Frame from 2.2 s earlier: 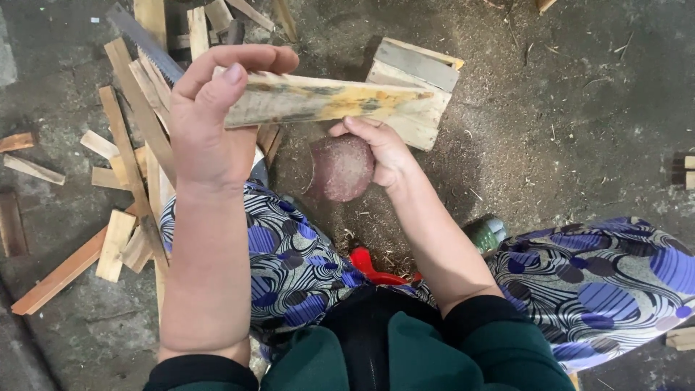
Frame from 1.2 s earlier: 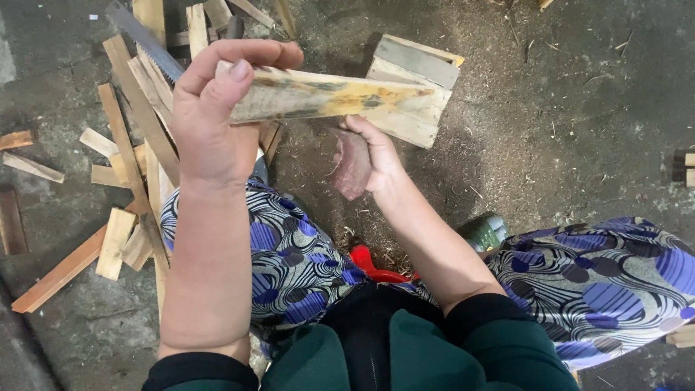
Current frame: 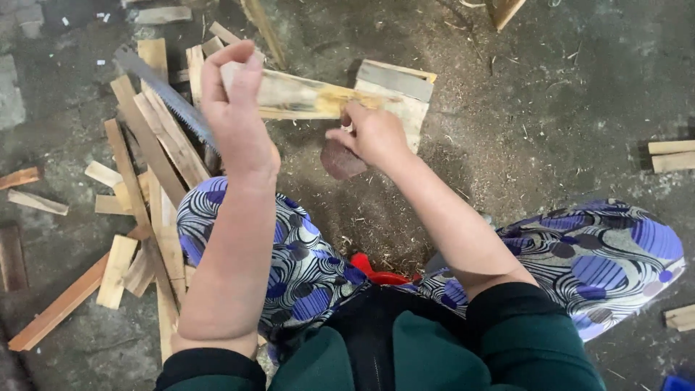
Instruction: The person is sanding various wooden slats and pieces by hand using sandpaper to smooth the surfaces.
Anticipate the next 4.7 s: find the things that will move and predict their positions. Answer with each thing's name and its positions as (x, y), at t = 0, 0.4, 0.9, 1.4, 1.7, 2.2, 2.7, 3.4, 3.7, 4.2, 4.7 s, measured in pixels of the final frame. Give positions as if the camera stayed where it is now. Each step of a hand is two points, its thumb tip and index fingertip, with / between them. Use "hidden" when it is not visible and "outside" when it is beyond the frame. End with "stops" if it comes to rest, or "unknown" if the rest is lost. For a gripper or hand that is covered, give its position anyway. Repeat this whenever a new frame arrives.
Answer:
long pale wooden slat with yellow and dark stains: (306, 98) (317, 93) outside outside outside outside (398, 20) (319, 53) (315, 52) (375, 53) (382, 50)
reddish-brown sandpaper with white backing: (341, 159) (348, 162) (374, 55) (375, 46) (382, 44) (376, 41) (400, 94) (351, 1) (352, 5) (323, 3) (332, 25)
left hand: (251, 67)/(246, 52) (277, 76)/(253, 43) (513, 352)/(526, 294) (527, 309)/(511, 307) (485, 319)/(493, 313) (473, 343)/(488, 282) (408, 68)/outside (285, 12)/outside (290, 15)/outside (264, 4)/outside (249, 8)/outside
right hand: (336, 133)/(350, 123) (321, 130)/(342, 48) (367, 10)/outside (369, 4)/outside (373, 3)/outside outside (386, 55)/(408, 23) (306, 103)/(319, 5) (316, 74)/(297, 7) (289, 57)/outside (320, 86)/(306, 50)

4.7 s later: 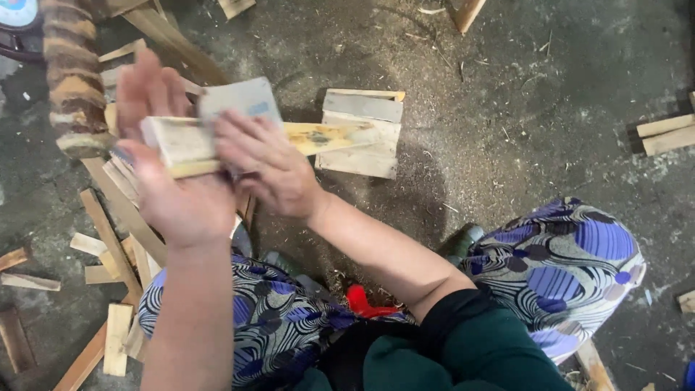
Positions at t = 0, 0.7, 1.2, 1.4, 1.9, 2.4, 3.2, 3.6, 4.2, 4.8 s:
long pale wooden slat with yellow and dark stains: (288, 139) (247, 142) (225, 137) (222, 140) (209, 148) (214, 149) (220, 140) (221, 133) (222, 136) (218, 139)
reddish-brown sandpaper with white backing: (241, 112) (339, 122) (386, 161) (378, 151) (356, 188) (334, 171) (349, 138) (335, 130) (329, 123) (315, 122)
left hand: (121, 142)/(127, 74) (145, 137)/(134, 102) (100, 123)/(93, 85) (96, 124)/(97, 96) (105, 138)/(93, 107) (112, 142)/(96, 106) (98, 126)/(91, 84) (94, 124)/(88, 87) (92, 127)/(83, 95) (104, 120)/(107, 90)
right hand: (241, 174)/(217, 143) (344, 142)/(333, 130) (410, 144)/(404, 146) (397, 141)/(390, 144) (354, 162)/(355, 173) (337, 151)/(334, 151) (340, 157)/(359, 118) (336, 156)/(325, 127) (330, 148)/(323, 125) (317, 152)/(306, 133)

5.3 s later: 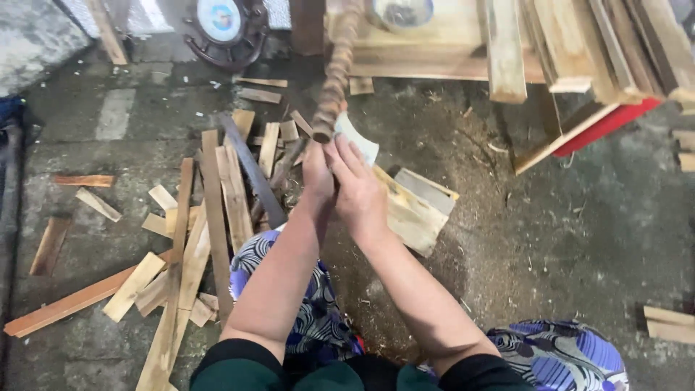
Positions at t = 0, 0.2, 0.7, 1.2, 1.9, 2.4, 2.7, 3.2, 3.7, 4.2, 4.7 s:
long pale wooden slat with yellow and dark stains: (386, 187) (344, 164) (384, 183) (379, 184) (359, 169) (361, 172) (354, 160) (351, 149) (343, 162) (350, 162) (350, 167)
reddish-brown sandpaper with white backing: (357, 141) (374, 169) (363, 148) (350, 151) (378, 164) (384, 169) (395, 160) (377, 174) (384, 153) (394, 162) (396, 162)
left hand: (323, 123)/(338, 125) (310, 126)/(330, 131) (313, 128)/(329, 120) (323, 127)/(333, 114) (299, 129)/(317, 107) (300, 125)/(318, 109) (342, 132)/(340, 127) (342, 146)/(364, 118) (305, 146)/(341, 119) (302, 139)/(326, 119) (305, 145)/(330, 124)
right hand: (342, 167)/(324, 147) (371, 196)/(353, 171) (357, 182)/(337, 154) (331, 212)/(335, 162) (377, 195)/(371, 167) (386, 181)/(388, 186) (419, 163)/(417, 152) (377, 180)/(375, 175) (362, 176)/(356, 143) (370, 172)/(367, 150) (373, 170)/(370, 147)

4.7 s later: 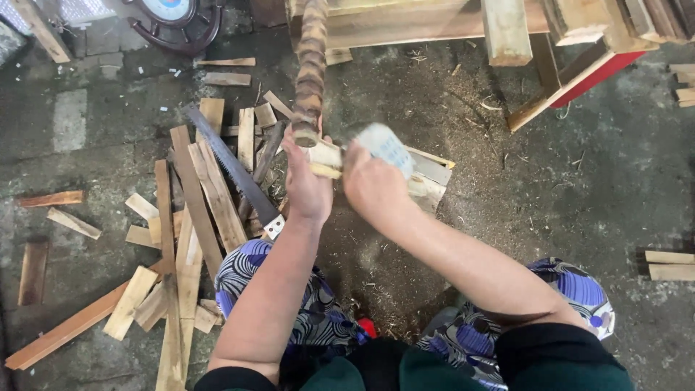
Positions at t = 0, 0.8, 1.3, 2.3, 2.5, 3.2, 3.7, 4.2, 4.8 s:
long pale wooden slat with yellow and dark stains: (335, 163) (323, 159) (340, 159) (326, 152) (330, 152) (351, 151) (367, 151) (347, 158) (336, 158)
reddish-brown sandpaper with white backing: (383, 151) (371, 152) (368, 161) (414, 175) (384, 164) (398, 159) (411, 161) (430, 170) (407, 175)
left hand: (281, 145)/(306, 117) (272, 137)/(299, 111) (255, 116)/(254, 95) (245, 122)/(254, 98) (240, 121)/(251, 93) (273, 129)/(292, 95) (292, 141)/(323, 108) (301, 136)/(318, 92) (244, 107)/(266, 106)
right hand: (359, 163)/(353, 138) (345, 158)/(335, 128) (368, 175)/(365, 158) (395, 184)/(395, 159) (373, 174)/(369, 147) (393, 180)/(391, 152) (405, 182)/(403, 160) (424, 179)/(417, 167) (407, 193)/(399, 180)

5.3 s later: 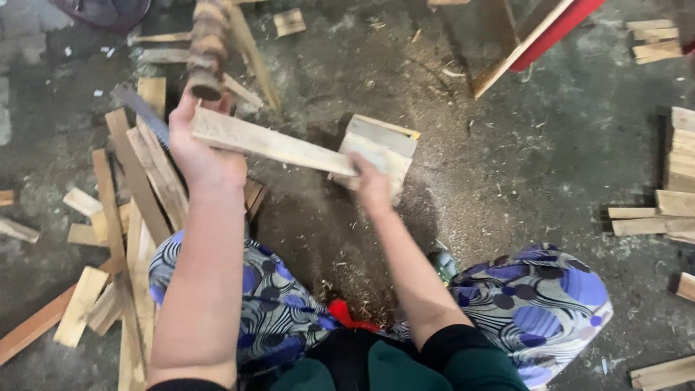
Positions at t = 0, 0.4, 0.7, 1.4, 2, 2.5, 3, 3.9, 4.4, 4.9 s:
long pale wooden slat with yellow and dark stains: (280, 148) (281, 140) (327, 158) (292, 145) (277, 145) (266, 137) (287, 143) (267, 132) (280, 141) (283, 146)
reddish-brown sandpaper with white backing: (371, 165) (303, 129) (290, 139) (363, 160) (363, 164) (295, 147) (381, 170) (292, 123) (350, 152) (334, 154)
left hand: (186, 97)/(191, 81) (184, 89)/(203, 82) (188, 103)/(213, 85) (176, 95)/(190, 79) (184, 98)/(196, 88) (186, 94)/(207, 79) (182, 90)/(201, 75) (200, 95)/(205, 72) (183, 92)/(197, 76) (184, 95)/(189, 84)
right hand: (358, 176)/(349, 158) (303, 147)/(285, 117) (309, 161)/(274, 128) (375, 181)/(367, 152) (369, 182)/(354, 155) (301, 157)/(283, 136) (384, 183)/(377, 163) (298, 153)/(278, 120) (359, 173)/(341, 144) (339, 175)/(319, 149)

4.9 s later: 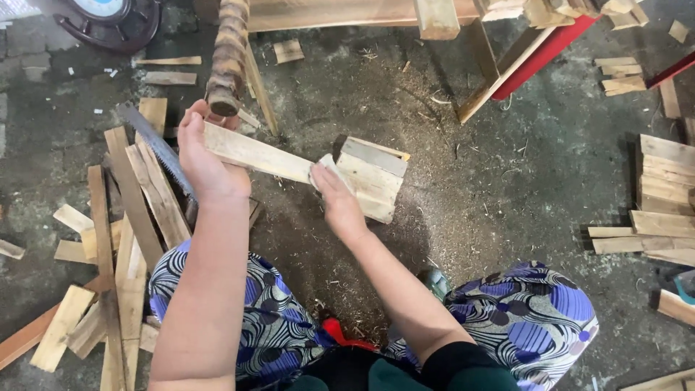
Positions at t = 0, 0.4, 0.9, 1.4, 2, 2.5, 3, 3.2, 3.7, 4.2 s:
long pale wooden slat with yellow and dark stains: (285, 165) (284, 168) (278, 171) (278, 167) (280, 161) (279, 165) (271, 162) (269, 161) (271, 162) (278, 162)
reddish-brown sandpaper with white backing: (330, 174) (380, 196) (388, 200) (376, 189) (324, 176) (363, 177) (355, 178) (352, 184) (354, 187) (302, 170)
left hand: (194, 116)/(199, 106) (188, 122)/(193, 108) (174, 128)/(178, 112) (176, 126)/(186, 112) (191, 121)/(195, 111) (191, 125)/(198, 112) (205, 125)/(210, 111) (204, 124)/(212, 110) (204, 125)/(213, 112) (201, 123)/(229, 110)
right hand: (335, 194)/(316, 169) (378, 203)/(374, 189) (380, 200)/(381, 199) (370, 185)/(359, 182) (325, 189)/(316, 170) (372, 188)/(372, 175) (373, 180)/(365, 162) (369, 186)/(358, 170) (378, 187)/(359, 172) (315, 162)/(302, 132)

